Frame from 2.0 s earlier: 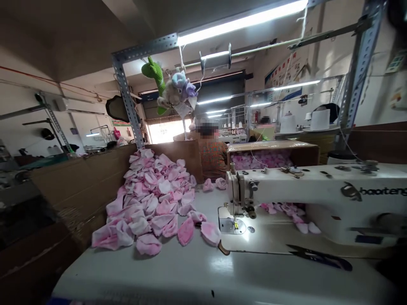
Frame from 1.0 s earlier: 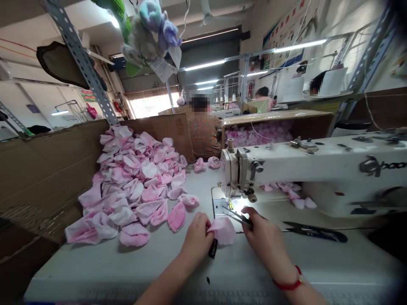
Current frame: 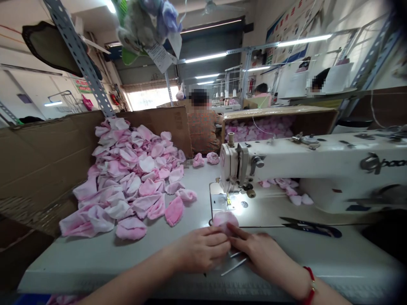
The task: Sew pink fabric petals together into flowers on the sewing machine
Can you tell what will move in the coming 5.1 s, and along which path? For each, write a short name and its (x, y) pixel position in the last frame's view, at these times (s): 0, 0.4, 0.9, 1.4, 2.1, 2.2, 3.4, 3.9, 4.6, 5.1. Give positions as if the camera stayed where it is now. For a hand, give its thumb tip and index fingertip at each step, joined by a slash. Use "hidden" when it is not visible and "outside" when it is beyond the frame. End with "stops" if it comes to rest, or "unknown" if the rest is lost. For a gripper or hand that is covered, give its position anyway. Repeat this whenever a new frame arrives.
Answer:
pink fabric petal: (130, 229) (130, 229) (130, 229) (130, 229) (130, 229) (130, 229) (130, 229) (130, 229) (136, 234) (160, 206)
metal tweezers: (236, 263) (235, 259) (236, 258) (239, 257) (224, 265) (224, 263) (234, 254) (232, 255) (228, 255) (230, 249)
left hand: (223, 247)/(228, 244) (221, 232)/(221, 228) (224, 238)/(222, 235) (226, 239)/(224, 238) (222, 229)/(223, 227) (223, 227)/(222, 222) (179, 218)/(188, 206) (117, 218)/(118, 213) (127, 231)/(124, 236) (164, 207)/(166, 201)
right hand: (249, 251)/(227, 242) (246, 251)/(226, 240) (249, 251)/(227, 238) (251, 251)/(228, 237) (243, 258)/(223, 237) (243, 257)/(224, 238) (243, 250)/(227, 231) unknown

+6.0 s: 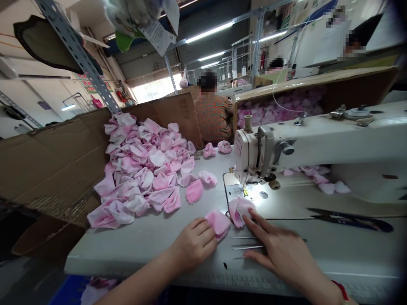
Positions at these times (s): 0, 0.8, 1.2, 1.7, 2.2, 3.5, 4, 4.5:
pale pink fabric petal: (241, 212) (240, 211) (240, 213) (238, 209) (240, 198) (243, 197) (245, 200) (245, 202)
pink fabric petal: (218, 225) (214, 223) (216, 219) (216, 216) (233, 194) (239, 198) stops
metal tweezers: (249, 244) (249, 245) (250, 245) (253, 236) (256, 237) (254, 231) (258, 233) (259, 236)
left hand: (213, 239)/(214, 241) (216, 233)/(224, 224) (217, 225)/(226, 224) (220, 220)/(225, 218) (247, 203)/(245, 206) (248, 200)/(248, 200) (250, 202)/(251, 201) (250, 200)/(252, 198)
right hand: (247, 249)/(245, 216) (247, 253)/(244, 217) (255, 249)/(244, 216) (259, 243)/(244, 213) (255, 220)/(243, 211) (257, 220)/(242, 207) (256, 219)/(250, 217) (257, 224)/(248, 215)

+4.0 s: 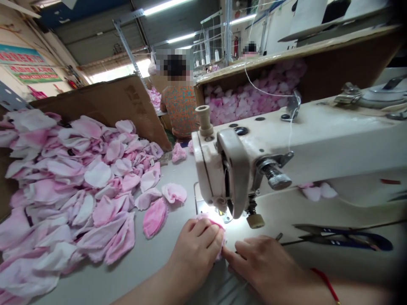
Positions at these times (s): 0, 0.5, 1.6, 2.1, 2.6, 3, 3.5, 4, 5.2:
pale pink fabric petal: (219, 233) (219, 236) (216, 225) (216, 224) (216, 222) (217, 234) (218, 231) (218, 233) (219, 227)
pink fabric petal: (212, 229) (213, 225) (209, 221) (209, 219) (209, 217) (210, 224) (209, 222) (210, 221) (212, 216)
metal tweezers: (239, 286) (240, 291) hidden hidden hidden (237, 282) (238, 271) hidden hidden
right hand: (235, 259)/(227, 258) (237, 268)/(224, 253) (237, 267)/(223, 253) unknown

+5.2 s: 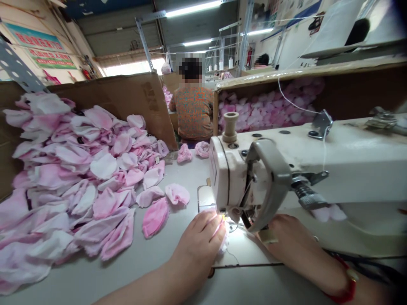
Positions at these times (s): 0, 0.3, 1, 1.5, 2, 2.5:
pale pink fabric petal: (223, 235) (222, 231) (218, 220) (219, 223) (216, 217) (214, 239)
pink fabric petal: (216, 222) (215, 219) (211, 213) (215, 225) (221, 242) (232, 271)
left hand: (216, 244)/(226, 238) (216, 243)/(225, 232) (216, 237)/(224, 231) (222, 235)/(233, 228) (235, 285)/(251, 274) (237, 278)/(230, 276)
right hand: (256, 225)/(257, 234) (256, 223)/(256, 231) (258, 223)/(258, 230) (268, 215)/(262, 220) (311, 197)/(306, 200) outside

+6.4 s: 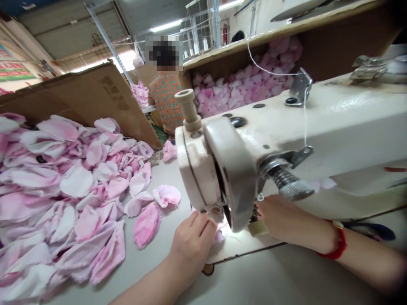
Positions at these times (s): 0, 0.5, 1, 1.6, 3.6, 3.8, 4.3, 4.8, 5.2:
pink fabric petal: (218, 235) (220, 238) (220, 237) (217, 235) hidden hidden hidden (213, 224) (209, 225)
left hand: (211, 225)/(214, 234) (213, 226)/(217, 231) (213, 226)/(220, 226) (206, 225)/(217, 224) (215, 233)/(223, 230) (214, 228)/(220, 226) (215, 230)/(221, 223) (207, 225)/(214, 223) (202, 232)/(207, 236)

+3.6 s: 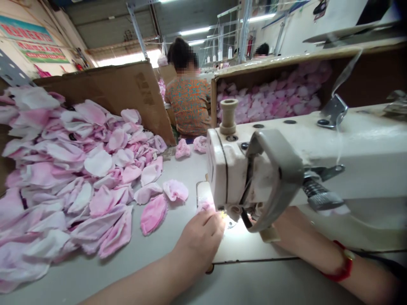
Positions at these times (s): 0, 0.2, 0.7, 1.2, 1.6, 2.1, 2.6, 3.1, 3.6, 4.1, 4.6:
pink fabric petal: hidden hidden hidden (219, 223) (216, 223) (220, 226) (218, 229) (225, 235) (223, 240) (223, 234) (220, 232)
metal tweezers: hidden hidden hidden hidden (245, 232) (236, 268) (230, 278) (236, 290) (239, 282) (232, 259) (230, 258)
left hand: (221, 232)/(228, 231) (221, 226)/(226, 226) (221, 228)/(227, 223) (214, 222)/(221, 222) (209, 227)/(213, 232) (218, 244)/(220, 244) (224, 247)/(217, 253) (225, 233)/(221, 234) (218, 225)/(219, 226) (222, 226)/(218, 232) (217, 213)/(213, 220)

